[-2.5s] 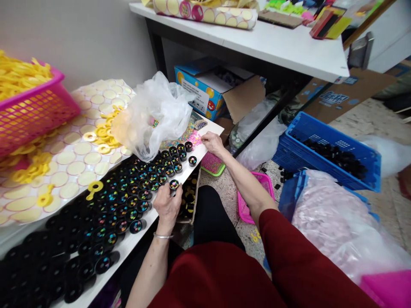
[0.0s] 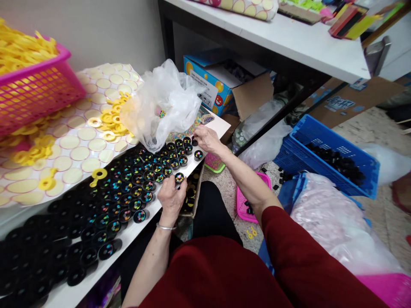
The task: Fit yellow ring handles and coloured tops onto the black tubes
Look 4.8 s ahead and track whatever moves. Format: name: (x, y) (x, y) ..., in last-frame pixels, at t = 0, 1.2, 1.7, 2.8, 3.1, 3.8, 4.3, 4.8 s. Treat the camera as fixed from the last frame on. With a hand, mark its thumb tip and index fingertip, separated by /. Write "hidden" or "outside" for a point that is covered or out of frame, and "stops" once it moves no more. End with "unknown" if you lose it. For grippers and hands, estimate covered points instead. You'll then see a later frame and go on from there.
right hand: (196, 137)/(193, 139) (208, 137)/(205, 139) (211, 138)/(207, 138) (189, 146)/(189, 149) (189, 146)/(189, 149) (191, 145)/(190, 149) (208, 132)/(203, 132) (207, 132)/(204, 133)

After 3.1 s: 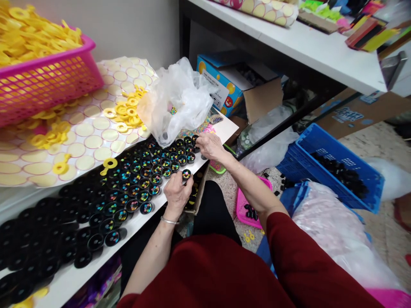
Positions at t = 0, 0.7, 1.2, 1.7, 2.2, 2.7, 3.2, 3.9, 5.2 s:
right hand: (198, 144)/(197, 146) (200, 142)/(199, 147) (217, 131)/(212, 131) (216, 132)/(213, 132) (218, 135)/(215, 136) (219, 138)/(215, 137) (198, 134)/(197, 137) (197, 136)/(195, 138) (218, 139)/(215, 140)

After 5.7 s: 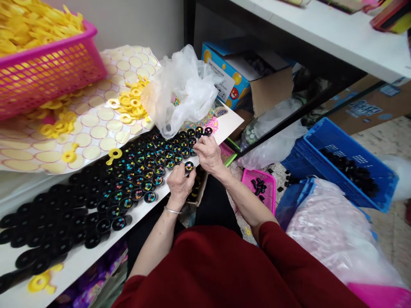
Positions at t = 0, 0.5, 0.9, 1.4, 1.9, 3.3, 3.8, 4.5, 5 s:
left hand: (191, 167)/(188, 169) (191, 167)/(188, 169) (191, 168)/(188, 168) (192, 168)/(188, 168) (192, 167)/(188, 168) (192, 167)/(188, 169) (192, 165)/(186, 164) (193, 167)/(186, 167) (211, 195)/(208, 191)
right hand: (193, 147)/(191, 151) (195, 147)/(193, 151) (196, 146)/(193, 151) (193, 146)/(191, 150) (197, 146)/(192, 148) (217, 129)/(213, 130) (216, 128)/(214, 129) (265, 253)/(270, 247) (262, 260)/(257, 258)

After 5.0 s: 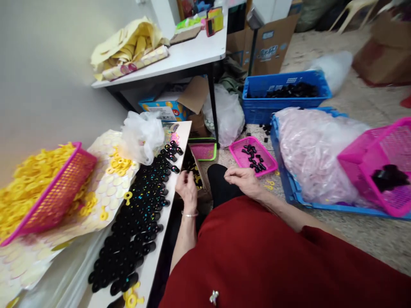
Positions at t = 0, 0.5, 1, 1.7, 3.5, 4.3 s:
left hand: (190, 172)/(190, 173) (197, 181)/(197, 183) (188, 175)/(189, 181) (187, 173)/(190, 182) (203, 192)/(206, 198) (202, 192)/(205, 198)
right hand: (224, 177)/(225, 179) (195, 182)/(197, 185) (191, 180)/(188, 182) (188, 178)/(187, 180) (177, 139)/(176, 140) (176, 139)/(175, 141)

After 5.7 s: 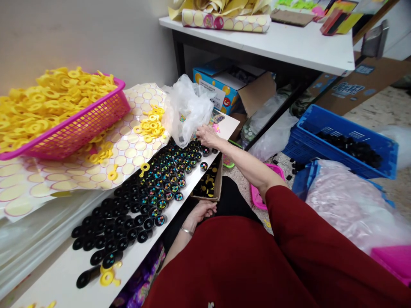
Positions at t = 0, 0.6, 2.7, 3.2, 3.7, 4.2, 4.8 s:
right hand: (199, 138)/(197, 139) (201, 137)/(198, 139) (222, 138)/(220, 140) (223, 138)/(221, 138) (196, 144)/(197, 148) (196, 147)/(197, 151) (199, 140)/(199, 144)

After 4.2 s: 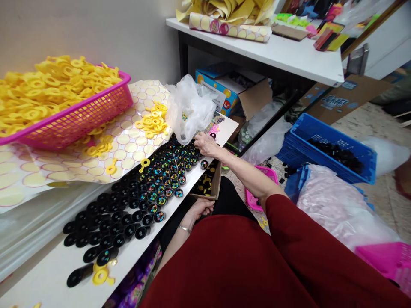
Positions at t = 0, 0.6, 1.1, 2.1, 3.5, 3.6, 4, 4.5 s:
right hand: (197, 145)/(197, 149) (200, 139)/(200, 143) (216, 139)/(214, 139) (195, 139)/(193, 141) (195, 140)/(194, 141) unknown

